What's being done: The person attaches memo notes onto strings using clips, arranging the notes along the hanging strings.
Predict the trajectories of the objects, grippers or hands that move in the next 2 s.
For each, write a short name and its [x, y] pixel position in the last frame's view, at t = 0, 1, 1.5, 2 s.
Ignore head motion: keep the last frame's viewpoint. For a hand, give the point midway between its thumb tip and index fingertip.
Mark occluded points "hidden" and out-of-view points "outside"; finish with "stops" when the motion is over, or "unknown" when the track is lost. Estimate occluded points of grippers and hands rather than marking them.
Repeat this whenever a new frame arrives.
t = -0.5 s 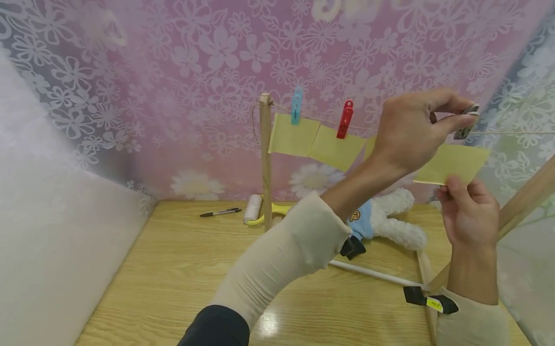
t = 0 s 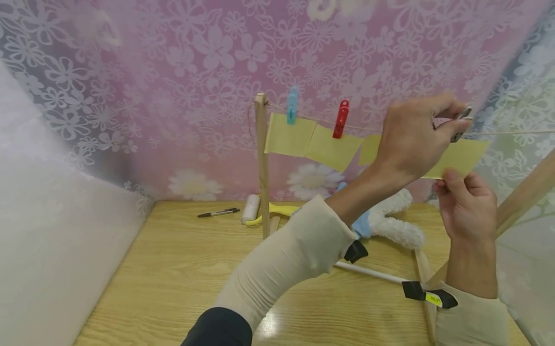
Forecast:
yellow memo note: [456, 159] [460, 160] [463, 167] [467, 169]
left hand: [472, 122] [470, 127] [469, 138] [477, 140]
right hand: [452, 170] [456, 171] [460, 179] [462, 186]

